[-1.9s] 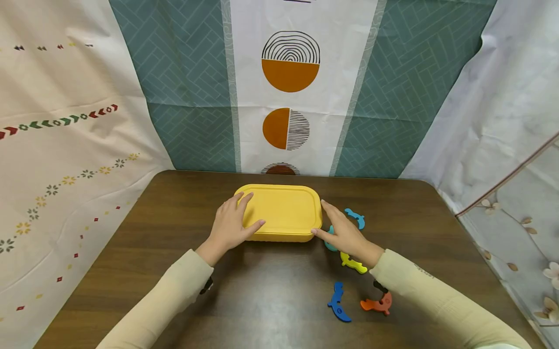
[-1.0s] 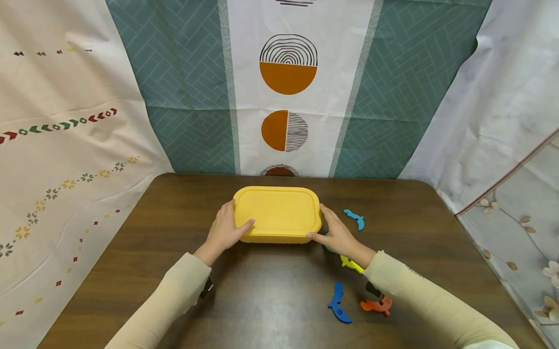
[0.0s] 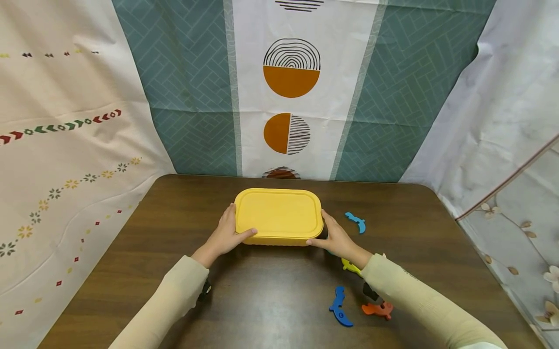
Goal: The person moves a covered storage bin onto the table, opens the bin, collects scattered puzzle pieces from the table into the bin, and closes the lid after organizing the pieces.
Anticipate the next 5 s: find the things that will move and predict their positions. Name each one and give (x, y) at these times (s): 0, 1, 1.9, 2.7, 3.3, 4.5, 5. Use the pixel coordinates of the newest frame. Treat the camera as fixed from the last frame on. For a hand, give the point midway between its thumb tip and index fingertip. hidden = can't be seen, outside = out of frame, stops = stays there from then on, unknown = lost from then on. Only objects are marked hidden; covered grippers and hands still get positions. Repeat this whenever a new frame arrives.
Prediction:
yellow plastic bin lid: (279, 213) (278, 213) (278, 212) (278, 214) (278, 215) (277, 226) (278, 229)

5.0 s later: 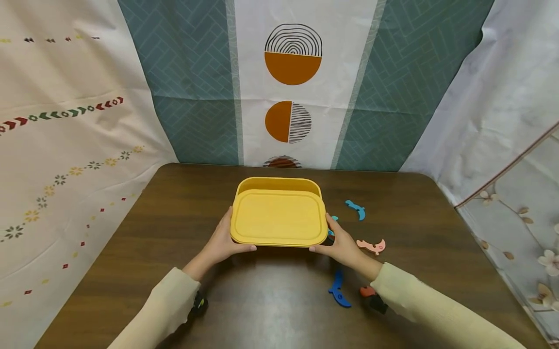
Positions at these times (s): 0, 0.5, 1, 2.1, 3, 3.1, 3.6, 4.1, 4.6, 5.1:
yellow plastic bin lid: (279, 217) (279, 222) (278, 225) (274, 240) (275, 254) (276, 255) (276, 261) (272, 266) (268, 265) (264, 269)
right hand: (316, 230) (316, 234) (316, 237) (316, 253) (319, 268) (319, 268) (321, 276) (316, 282) (310, 281) (305, 284)

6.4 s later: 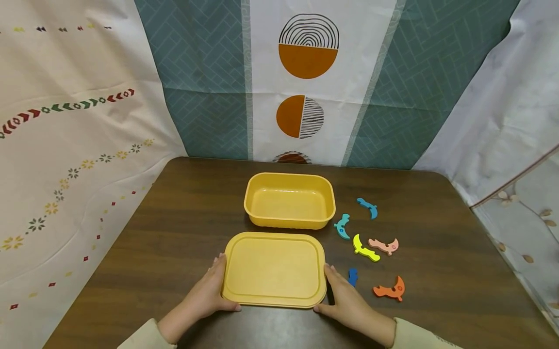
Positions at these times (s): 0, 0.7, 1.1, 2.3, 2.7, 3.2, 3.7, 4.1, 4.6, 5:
right hand: (315, 288) (316, 287) (316, 286) (325, 280) (331, 273) (336, 277) (341, 284) (343, 287) stops

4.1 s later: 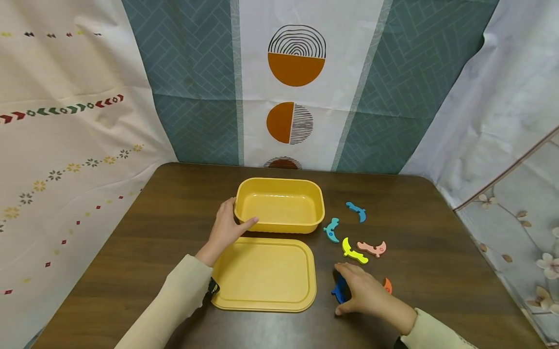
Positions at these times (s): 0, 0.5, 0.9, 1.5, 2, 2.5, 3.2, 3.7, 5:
dark blue puzzle piece: (339, 291) (339, 291) (339, 291) (339, 291) (339, 291) (341, 284) (336, 283) (333, 274) (319, 245)
right hand: (332, 289) (333, 292) (335, 290) (339, 293) (340, 293) (339, 291) (337, 289) (337, 283) (322, 252)

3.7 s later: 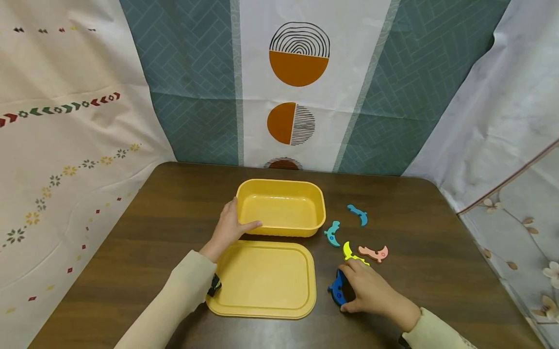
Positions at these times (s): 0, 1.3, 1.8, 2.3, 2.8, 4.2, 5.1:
dark blue puzzle piece: (336, 288) (322, 256) (320, 249) (319, 243) (316, 236) (308, 219) (304, 211)
right hand: (338, 289) (323, 257) (322, 250) (320, 244) (317, 238) (308, 222) (304, 215)

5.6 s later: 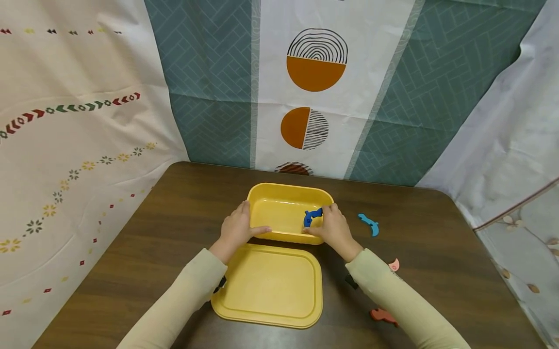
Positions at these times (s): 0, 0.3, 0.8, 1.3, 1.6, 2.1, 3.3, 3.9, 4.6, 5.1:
right hand: (310, 221) (310, 222) (309, 226) (307, 227) (307, 228) (307, 230) (310, 215) (340, 211) (342, 234) (340, 244)

